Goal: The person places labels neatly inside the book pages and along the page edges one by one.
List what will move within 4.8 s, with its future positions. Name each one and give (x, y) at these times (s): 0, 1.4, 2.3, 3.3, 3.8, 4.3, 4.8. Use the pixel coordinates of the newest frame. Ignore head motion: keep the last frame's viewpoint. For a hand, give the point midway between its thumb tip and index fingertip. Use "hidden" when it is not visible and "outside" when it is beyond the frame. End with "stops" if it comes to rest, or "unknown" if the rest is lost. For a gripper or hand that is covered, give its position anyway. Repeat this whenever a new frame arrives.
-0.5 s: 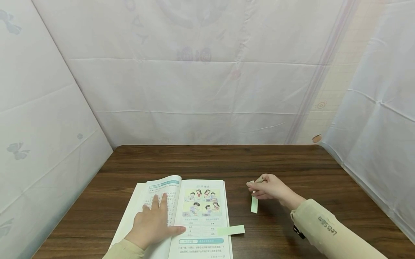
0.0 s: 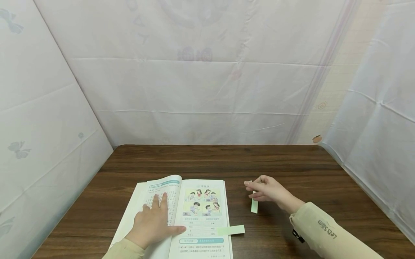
light green sticky label: (252, 183) (242, 190) (238, 197) (232, 207) (229, 213) stops
right hand: (244, 185) (238, 193) (234, 200) (224, 206) (222, 213) stops

